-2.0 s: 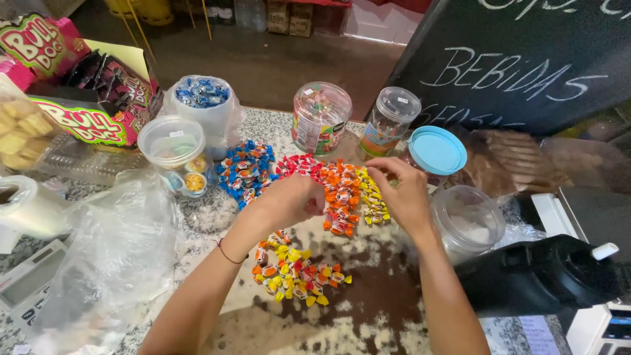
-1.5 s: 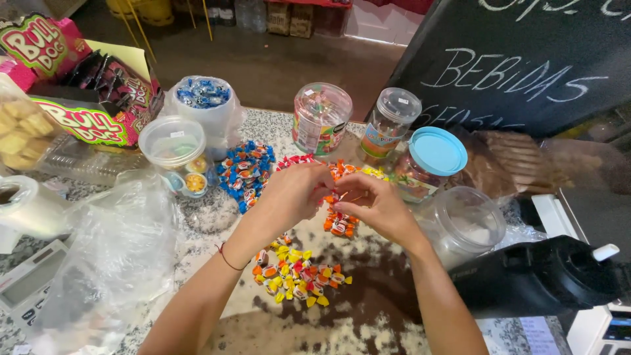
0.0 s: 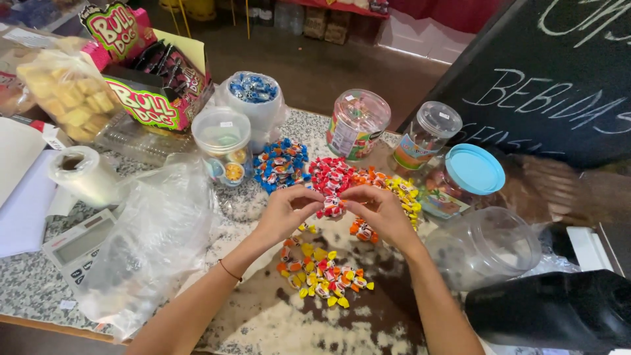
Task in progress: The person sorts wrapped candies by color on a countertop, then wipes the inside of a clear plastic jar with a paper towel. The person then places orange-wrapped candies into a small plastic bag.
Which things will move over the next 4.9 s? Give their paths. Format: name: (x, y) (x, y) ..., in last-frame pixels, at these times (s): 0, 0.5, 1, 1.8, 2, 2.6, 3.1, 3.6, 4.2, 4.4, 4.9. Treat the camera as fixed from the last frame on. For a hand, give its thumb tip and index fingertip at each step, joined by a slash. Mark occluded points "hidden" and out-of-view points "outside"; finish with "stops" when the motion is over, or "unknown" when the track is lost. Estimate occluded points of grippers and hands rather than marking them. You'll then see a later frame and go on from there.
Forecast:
orange wrapped candy: (331, 201) (389, 171) hidden hidden hidden hidden hidden hidden hidden hidden hidden
yellow wrapped candy: hidden hidden (310, 225) (335, 216) (330, 215) (410, 189) hidden hidden hidden hidden hidden
yellow wrapped candy: hidden hidden hidden hidden hidden hidden (331, 249) (335, 235) (335, 204) (414, 181) (417, 192)
left hand: (322, 207)/(327, 200) (321, 222)/(327, 212) (309, 233)/(314, 225) (334, 223)/(335, 208) (334, 223)/(334, 211) (351, 273)/(348, 260) (337, 259)/(336, 252) (333, 226)/(334, 222) (327, 207)/(323, 195) (342, 243)/(346, 235) (351, 284)/(349, 271)
right hand: (343, 204)/(339, 195) (394, 174)/(395, 165) (392, 191)/(387, 184) (351, 219)/(351, 210) (334, 228)/(336, 220) (411, 198)/(405, 198) (414, 180)/(410, 177) (386, 192)/(379, 186) (347, 207)/(345, 195) (415, 185)/(415, 178) (424, 199)/(418, 200)

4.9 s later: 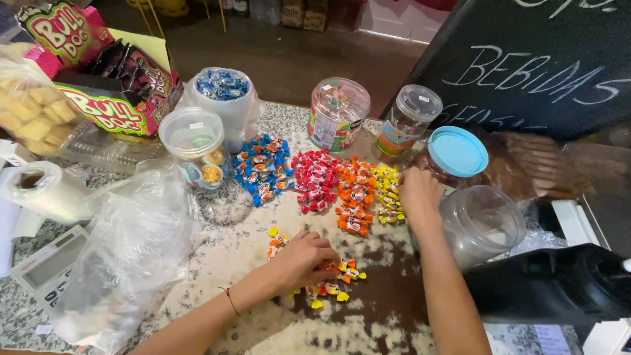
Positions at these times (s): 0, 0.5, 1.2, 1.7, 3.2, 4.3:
orange wrapped candy: (330, 264) (343, 247) (365, 168) (368, 155) hidden hidden
orange wrapped candy: hidden hidden hidden hidden (305, 198) (363, 199)
left hand: (339, 280)/(336, 267) (336, 257)/(336, 249) (338, 248)/(336, 235) (342, 286)/(350, 280) (306, 206)/(295, 191) (341, 281)/(336, 275)
right hand: (408, 186)/(402, 187) (376, 185)/(371, 180) (366, 174)/(362, 163) (374, 158)/(366, 152) (306, 209)/(305, 195) (360, 202)/(364, 202)

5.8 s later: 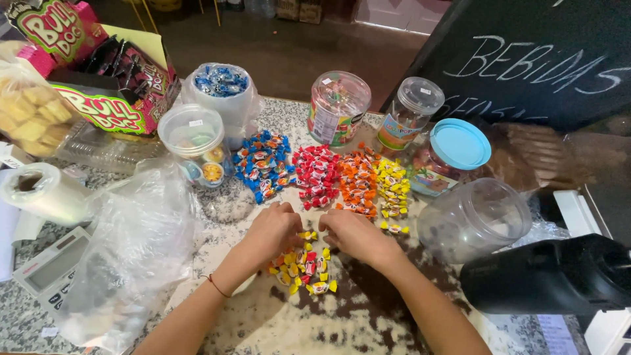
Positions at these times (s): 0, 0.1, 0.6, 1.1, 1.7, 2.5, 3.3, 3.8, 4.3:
yellow wrapped candy: (308, 236) (308, 236) (375, 186) (399, 193) hidden hidden hidden hidden hidden
yellow wrapped candy: hidden hidden hidden (323, 253) (325, 217) (398, 181) hidden hidden hidden
yellow wrapped candy: hidden hidden hidden hidden hidden hidden hidden (282, 231) (287, 214)
left hand: (303, 241)/(300, 232) (302, 243)/(299, 235) (327, 244)/(327, 232) (327, 268)/(330, 257) (325, 227)/(322, 199) (330, 267)/(329, 243) (291, 225)/(292, 218) (281, 236)/(280, 225) (282, 223)/(282, 218)
right hand: (328, 240)/(325, 233) (326, 236)/(324, 228) (370, 202)/(367, 183) (397, 219)/(398, 212) (359, 229)/(361, 227) (397, 203)/(395, 196) (315, 250)/(309, 245) (402, 204)/(404, 203) (384, 198)/(385, 193)

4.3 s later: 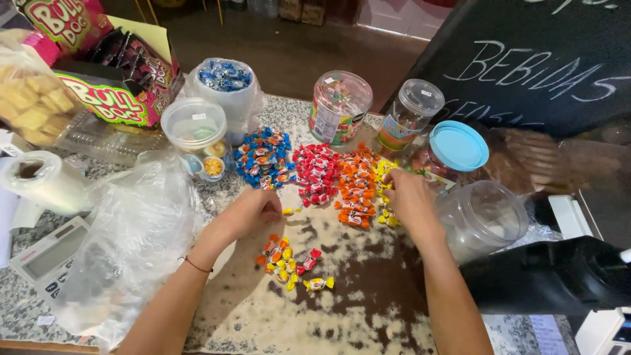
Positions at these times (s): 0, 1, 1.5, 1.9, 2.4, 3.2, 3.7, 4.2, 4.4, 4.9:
yellow wrapped candy: (287, 211) (402, 195) hidden hidden hidden hidden hidden hidden hidden hidden
orange wrapped candy: (275, 244) (283, 245) (304, 228) (316, 213) (371, 180) hidden hidden hidden hidden hidden
orange wrapped candy: (271, 256) (271, 256) (271, 256) (271, 256) (297, 236) (318, 207) (370, 161) (364, 153) (363, 153) hidden
left hand: (282, 219)/(282, 215) (279, 278)/(285, 242) (308, 238)/(304, 227) (313, 216)/(314, 210) (295, 244)/(293, 223) (303, 222)/(306, 216) (321, 237)/(329, 220) (320, 244)/(328, 238) (318, 247)/(325, 237) (320, 243)/(329, 225)
right hand: (384, 198)/(385, 193) (401, 209)/(402, 206) (398, 208)/(402, 204) (318, 228)/(323, 214) (372, 185)/(369, 180) (324, 210)/(324, 205) (379, 166)/(369, 164) (373, 167)/(363, 163) (375, 163)/(362, 161) (351, 177)/(343, 172)

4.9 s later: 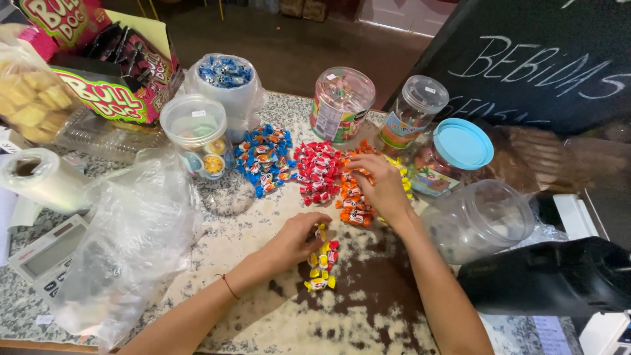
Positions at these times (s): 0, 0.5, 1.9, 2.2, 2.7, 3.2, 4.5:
red wrapped candy: (332, 253) (332, 253) (328, 211) (320, 217) (318, 172) hidden hidden
yellow wrapped candy: (321, 232) (317, 204) hidden hidden hidden hidden hidden
yellow wrapped candy: hidden (323, 259) (323, 259) (323, 259) (320, 256) (325, 243) (410, 182)
yellow wrapped candy: hidden (309, 261) (309, 261) (309, 261) (309, 261) (309, 261) (306, 225)
left hand: (321, 243)/(331, 224) (319, 212)/(310, 187) (319, 211)/(322, 202) (321, 216)/(324, 205) (324, 275)/(328, 252) (325, 247)/(320, 240) (313, 237)/(309, 224)
right hand: (353, 176)/(345, 170) (323, 208)/(321, 205) (327, 221)/(331, 215) (321, 227)/(324, 220) (325, 178)/(319, 179) (345, 197)/(339, 194) (407, 192)/(401, 190)

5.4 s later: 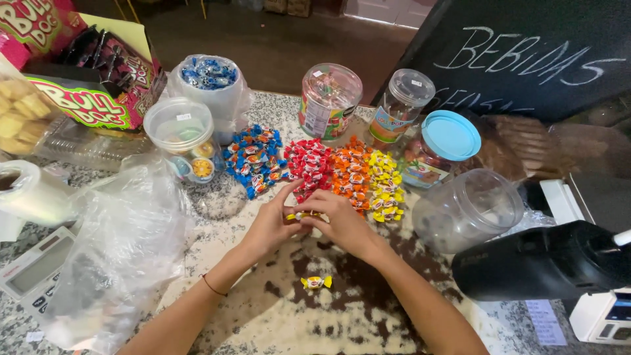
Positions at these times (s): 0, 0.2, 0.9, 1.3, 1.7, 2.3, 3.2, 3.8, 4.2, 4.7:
clear empty plastic jar: (468, 210) (468, 210) (468, 210) (468, 210) (468, 210) (468, 210) (455, 234) (304, 269) (304, 267) (295, 303)
white paper towel roll: hidden hidden hidden hidden hidden hidden outside outside outside (166, 195)
yellow wrapped candy: (315, 282) (315, 282) (320, 272) (318, 226) (323, 209) hidden hidden hidden hidden hidden
yellow wrapped candy: (307, 214) (329, 192) (403, 179) hidden hidden hidden hidden hidden hidden hidden
left hand: (308, 230)/(304, 180) (312, 234)/(309, 185) (319, 280)/(317, 271) (322, 237)/(321, 225) (318, 222)/(315, 200) (325, 234)/(327, 225) (308, 231)/(313, 214) outside outside (150, 196)/(193, 187)
right hand: (302, 220)/(297, 212) (331, 199)/(327, 195) (420, 202)/(406, 202) (376, 196)/(374, 188) (325, 216)/(320, 206) (398, 199)/(384, 199) (448, 247)/(460, 205) (300, 300)/(287, 270) (281, 309)/(278, 256) (237, 182)/(236, 174)

